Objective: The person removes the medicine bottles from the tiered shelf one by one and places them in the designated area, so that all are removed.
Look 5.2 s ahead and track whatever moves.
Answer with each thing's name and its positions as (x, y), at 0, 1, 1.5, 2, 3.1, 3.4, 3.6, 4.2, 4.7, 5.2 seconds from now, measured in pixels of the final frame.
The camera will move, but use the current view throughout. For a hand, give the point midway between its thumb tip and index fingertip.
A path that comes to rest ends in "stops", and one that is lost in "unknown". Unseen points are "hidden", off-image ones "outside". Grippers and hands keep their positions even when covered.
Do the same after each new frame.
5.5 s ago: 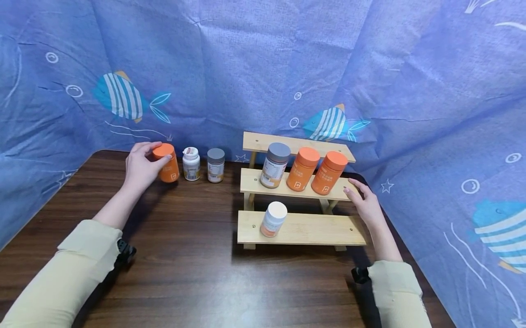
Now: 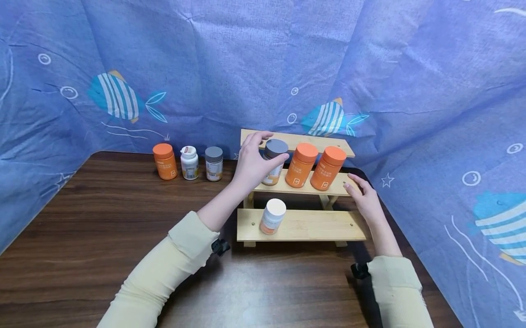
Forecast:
gray-lidded bottle with white and orange label: (274, 163) (273, 163) (269, 160) (261, 159) (229, 166) (220, 167) (216, 170) (209, 174) (211, 178) (212, 180)
left hand: (281, 144) (282, 148) (279, 143) (270, 142) (232, 149) (224, 153) (218, 156) (209, 162) (211, 167) (213, 169)

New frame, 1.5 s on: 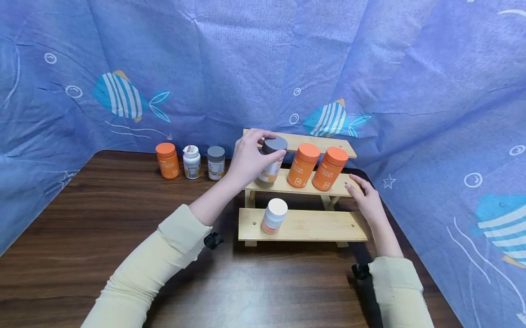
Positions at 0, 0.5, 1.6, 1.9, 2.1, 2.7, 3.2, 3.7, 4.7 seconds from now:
gray-lidded bottle with white and orange label: (271, 160) (263, 159) (231, 166) (223, 167) (218, 169) (211, 173) (214, 178) stops
left hand: (281, 144) (273, 142) (235, 149) (226, 152) (220, 156) (212, 162) (213, 166) (215, 168) (216, 171)

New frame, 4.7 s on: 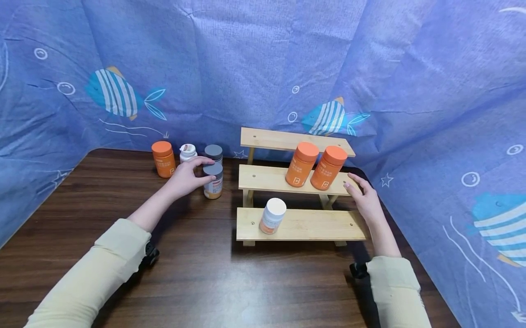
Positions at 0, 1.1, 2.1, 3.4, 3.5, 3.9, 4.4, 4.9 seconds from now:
left hand: (213, 170) (230, 159) (278, 145) (312, 145) (312, 146) (311, 148) stops

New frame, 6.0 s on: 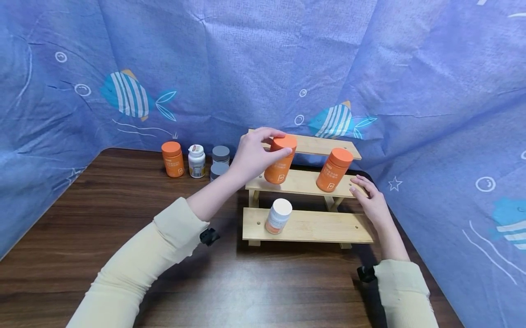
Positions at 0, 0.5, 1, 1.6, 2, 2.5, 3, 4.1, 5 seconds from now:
orange medicine bottle: (280, 160) (266, 158) (244, 161) (216, 164) (201, 169) (196, 175) (196, 179) stops
left hand: (289, 141) (272, 139) (249, 143) (216, 149) (201, 156) (195, 162) (195, 168) (194, 166) (212, 151)

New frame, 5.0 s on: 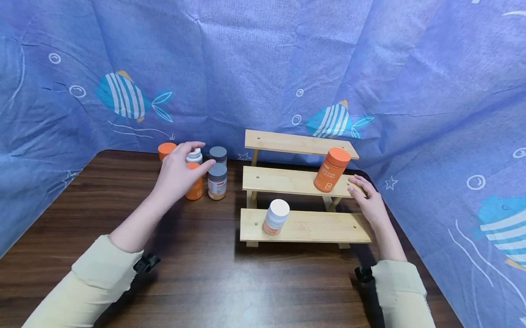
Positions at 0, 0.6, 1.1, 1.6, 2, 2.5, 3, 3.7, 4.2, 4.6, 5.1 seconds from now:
orange medicine bottle: (332, 169) (332, 169) (332, 169) (332, 169) (332, 169) (332, 169) (332, 169) (332, 171) (332, 170) (333, 163) (322, 158)
left hand: (208, 152) (230, 139) (263, 134) (293, 134) (316, 133) (337, 135) (345, 146) (344, 156) (343, 157) (344, 147) (334, 141)

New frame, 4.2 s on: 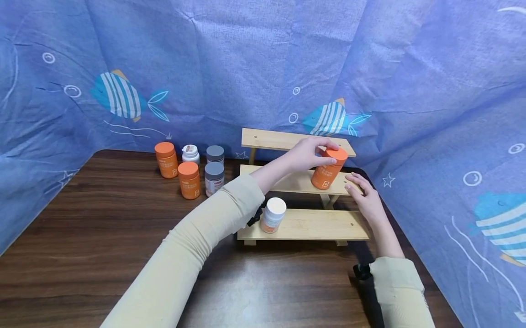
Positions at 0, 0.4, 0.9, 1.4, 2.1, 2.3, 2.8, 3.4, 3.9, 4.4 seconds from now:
orange medicine bottle: (329, 169) (329, 161) (318, 156) (308, 154) (287, 152) (282, 152) (264, 158) (240, 164) (217, 172) (193, 170)
left hand: (340, 155) (340, 145) (330, 139) (319, 135) (297, 133) (290, 133) (269, 141) (242, 148) (218, 156) (192, 153)

